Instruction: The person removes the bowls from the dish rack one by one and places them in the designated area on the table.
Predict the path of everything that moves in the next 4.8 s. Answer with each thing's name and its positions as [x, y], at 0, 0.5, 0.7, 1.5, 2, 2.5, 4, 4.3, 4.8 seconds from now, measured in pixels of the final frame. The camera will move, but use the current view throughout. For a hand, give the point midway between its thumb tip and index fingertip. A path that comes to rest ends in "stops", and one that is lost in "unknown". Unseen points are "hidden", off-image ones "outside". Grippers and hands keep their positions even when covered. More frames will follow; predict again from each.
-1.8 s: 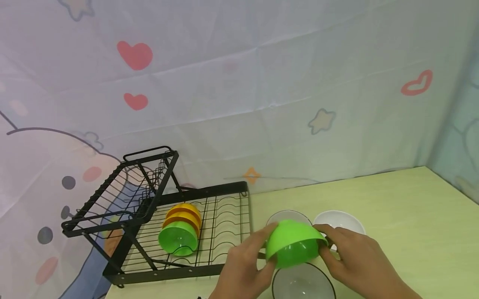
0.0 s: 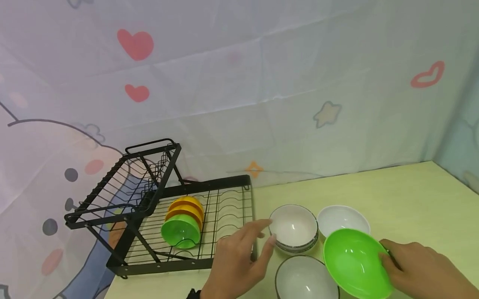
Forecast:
green plastic bowl: [358, 263] [368, 274] [369, 279] [365, 278] [365, 279] [360, 280] stops
left hand: [278, 225] [276, 225] [277, 225] [274, 223] [266, 217] [247, 209] [197, 216] stops
right hand: [380, 251] [389, 265] [389, 269] [389, 269] [380, 259] [373, 240] [347, 234] stops

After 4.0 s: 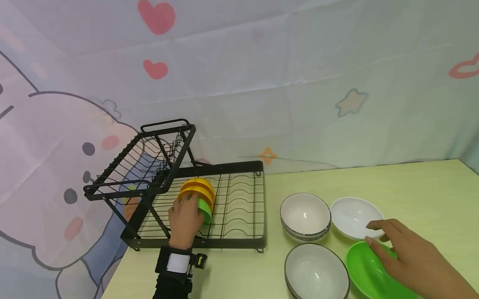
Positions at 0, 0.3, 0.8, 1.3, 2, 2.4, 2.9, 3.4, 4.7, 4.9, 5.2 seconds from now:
green plastic bowl: [198, 212] [198, 211] [199, 212] [199, 209] [199, 200] [211, 192] [241, 193] [273, 207] [332, 241] [337, 243] [347, 244]
left hand: [208, 199] [208, 199] [206, 197] [203, 194] [202, 189] [212, 184] [236, 186] [260, 196] [307, 223] [306, 223] [301, 219]
right hand: [361, 228] [361, 228] [363, 227] [361, 228] [361, 228] [360, 228] [359, 228] [350, 227] [351, 225] [357, 227] [367, 228]

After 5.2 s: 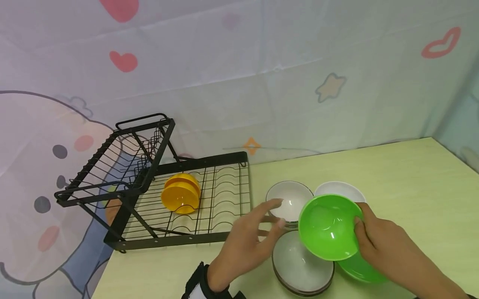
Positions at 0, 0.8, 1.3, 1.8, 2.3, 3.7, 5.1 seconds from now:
green plastic bowl: [331, 228] [363, 241] [364, 250] stops
yellow plastic bowl: [180, 198] [180, 198] [180, 198] [180, 198] [180, 198] [184, 198] [192, 187]
left hand: [286, 208] [273, 198] [267, 194] [264, 193] [245, 185] [192, 186] [198, 179]
right hand: [349, 210] [375, 217] [375, 226] [371, 223] [371, 222] [372, 216] [372, 217]

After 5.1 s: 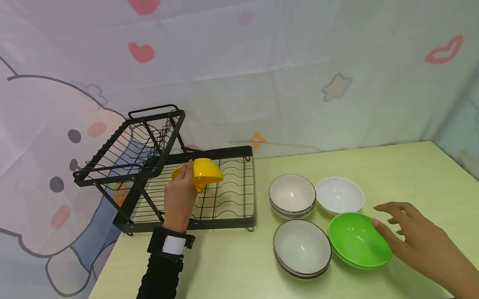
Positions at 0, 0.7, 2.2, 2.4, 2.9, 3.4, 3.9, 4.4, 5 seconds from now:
yellow plastic bowl: [204, 171] [257, 185] [316, 210] [331, 198] [370, 176] [396, 174] [396, 188] [391, 195] [391, 193]
left hand: [205, 170] [245, 177] [293, 202] [291, 200] [287, 199] [285, 198] stops
right hand: [369, 210] [344, 208] [336, 206] [348, 199] [383, 184] [408, 184] [407, 200] [404, 196] [401, 184]

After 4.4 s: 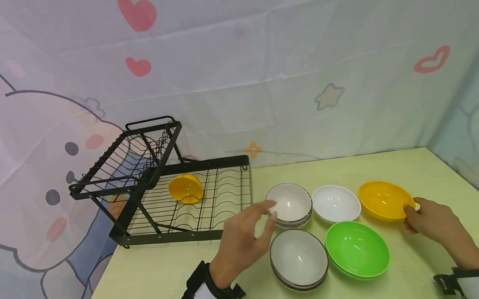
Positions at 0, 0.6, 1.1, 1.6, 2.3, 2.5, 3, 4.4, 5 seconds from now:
yellow plastic bowl: [186, 189] [186, 189] [186, 189] [186, 189] [186, 189] [186, 189] [189, 188] [187, 184] [208, 171]
left hand: [279, 206] [277, 205] [275, 203] [252, 187] [214, 166] [206, 165] [201, 173] [194, 173] [207, 162]
right hand: [401, 202] [396, 189] [375, 197] [368, 199] stops

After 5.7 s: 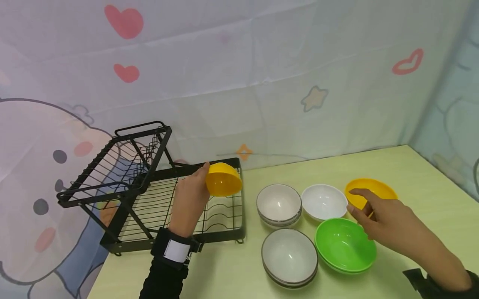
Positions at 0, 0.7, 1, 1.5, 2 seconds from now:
yellow plastic bowl: [223, 179] [239, 190] [252, 195] [283, 209] [304, 212]
left hand: [217, 171] [230, 181] [240, 185] [266, 197] [281, 205]
right hand: [345, 197] [335, 200] [325, 203] [307, 222] [327, 217]

